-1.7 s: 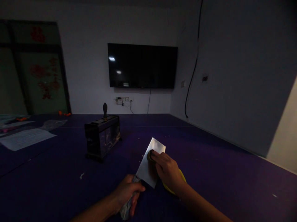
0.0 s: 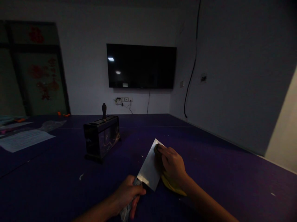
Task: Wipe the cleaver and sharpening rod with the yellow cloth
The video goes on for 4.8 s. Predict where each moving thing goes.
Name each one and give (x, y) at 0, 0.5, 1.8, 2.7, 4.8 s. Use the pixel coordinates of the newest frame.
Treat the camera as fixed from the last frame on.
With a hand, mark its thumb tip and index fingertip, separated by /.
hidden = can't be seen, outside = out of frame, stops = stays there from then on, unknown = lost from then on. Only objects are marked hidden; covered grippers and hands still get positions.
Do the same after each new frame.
steel cleaver with patterned handle: (148, 173) (147, 172) (148, 175) (140, 148) hidden
yellow cloth: (168, 180) (169, 183) (170, 179) (175, 182) (178, 183)
left hand: (145, 191)/(143, 194) (144, 190)/(143, 195) (147, 190)/(143, 193) (142, 169)/(135, 170) unknown
right hand: (164, 154)/(156, 150) (157, 163)/(148, 159) (166, 153)/(160, 145) (162, 160)/(157, 160) (163, 161)/(159, 162)

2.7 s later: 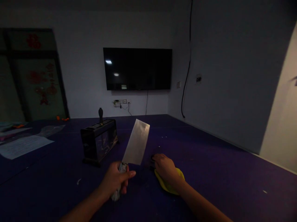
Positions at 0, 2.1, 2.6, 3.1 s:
steel cleaver with patterned handle: (133, 152) hidden (91, 111) (102, 105)

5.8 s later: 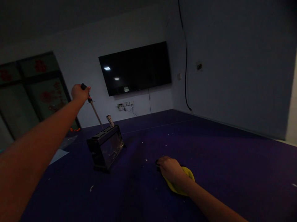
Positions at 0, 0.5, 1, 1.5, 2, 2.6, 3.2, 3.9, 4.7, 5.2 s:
black-handled sharpening rod: hidden (126, 159) (138, 172) (144, 168) (148, 164) (144, 170) (145, 170) (146, 172) stops
yellow cloth: (179, 182) (174, 185) (167, 191) (165, 197) (164, 199) (160, 202) (161, 203) (161, 204) (162, 202) (163, 200)
right hand: (162, 166)/(157, 167) (161, 157)/(157, 153) (154, 159)/(152, 164) (150, 166)/(148, 169) (149, 167)/(151, 167) (145, 170)/(146, 170) (144, 173)/(143, 176) (144, 172)/(145, 177) (146, 167)/(147, 171) (149, 162)/(150, 166)

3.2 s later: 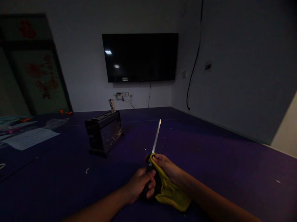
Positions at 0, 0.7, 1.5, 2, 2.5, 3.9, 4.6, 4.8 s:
left hand: (154, 169)/(152, 178) (154, 169)/(151, 176) (154, 168)/(152, 176) (156, 170)/(153, 179) (156, 173)/(154, 184) (155, 172)/(153, 183) stops
right hand: (152, 159)/(149, 162) (151, 158)/(150, 163) (153, 154)/(152, 157) (157, 149)/(156, 153) (157, 152)/(155, 156) (152, 161)/(151, 163) (153, 156)/(152, 158) (155, 153)/(155, 157)

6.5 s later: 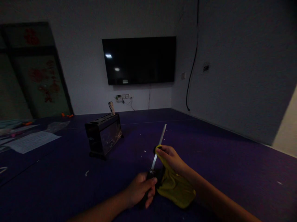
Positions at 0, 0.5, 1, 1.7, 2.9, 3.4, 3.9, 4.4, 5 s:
yellow cloth: (173, 183) (174, 183) (172, 183) (174, 177) (173, 179) (173, 180) (173, 180) (173, 178) (175, 171)
left hand: (156, 177)/(154, 190) (157, 177)/(153, 192) (156, 176)/(153, 188) (159, 179)/(155, 189) (158, 180)/(155, 191) (158, 180)/(155, 193) (159, 179)/(155, 193) (159, 178)/(154, 190) (161, 182)/(155, 194)
right hand: (157, 150)/(158, 156) (155, 153)/(155, 157) (155, 151)/(156, 157) (164, 141)/(163, 146) (161, 143)/(159, 151) (160, 144)/(161, 153) (160, 145)/(161, 153) (163, 142)/(163, 151) (172, 135)/(171, 143)

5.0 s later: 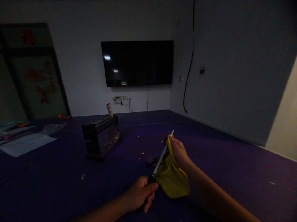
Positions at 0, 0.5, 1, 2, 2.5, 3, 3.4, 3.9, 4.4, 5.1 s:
yellow cloth: (172, 173) (170, 175) (169, 179) (171, 172) (169, 176) (170, 174) (173, 169) stops
left hand: (158, 184)/(153, 196) (159, 185)/(154, 196) (158, 182)/(156, 194) (160, 188)/(153, 203) (159, 186)/(154, 200) (159, 185)/(153, 200) (161, 188)/(153, 201) (159, 188)/(152, 204) (160, 188)/(153, 202) (160, 187)/(153, 202)
right hand: (169, 137)/(169, 144) (167, 138)/(166, 147) (163, 142)/(160, 150) (172, 136)/(167, 144) (167, 139)/(164, 148) (170, 137)/(166, 145) (176, 134)/(172, 141) (175, 135)/(170, 141) (174, 136)/(167, 142) (174, 135)/(171, 142)

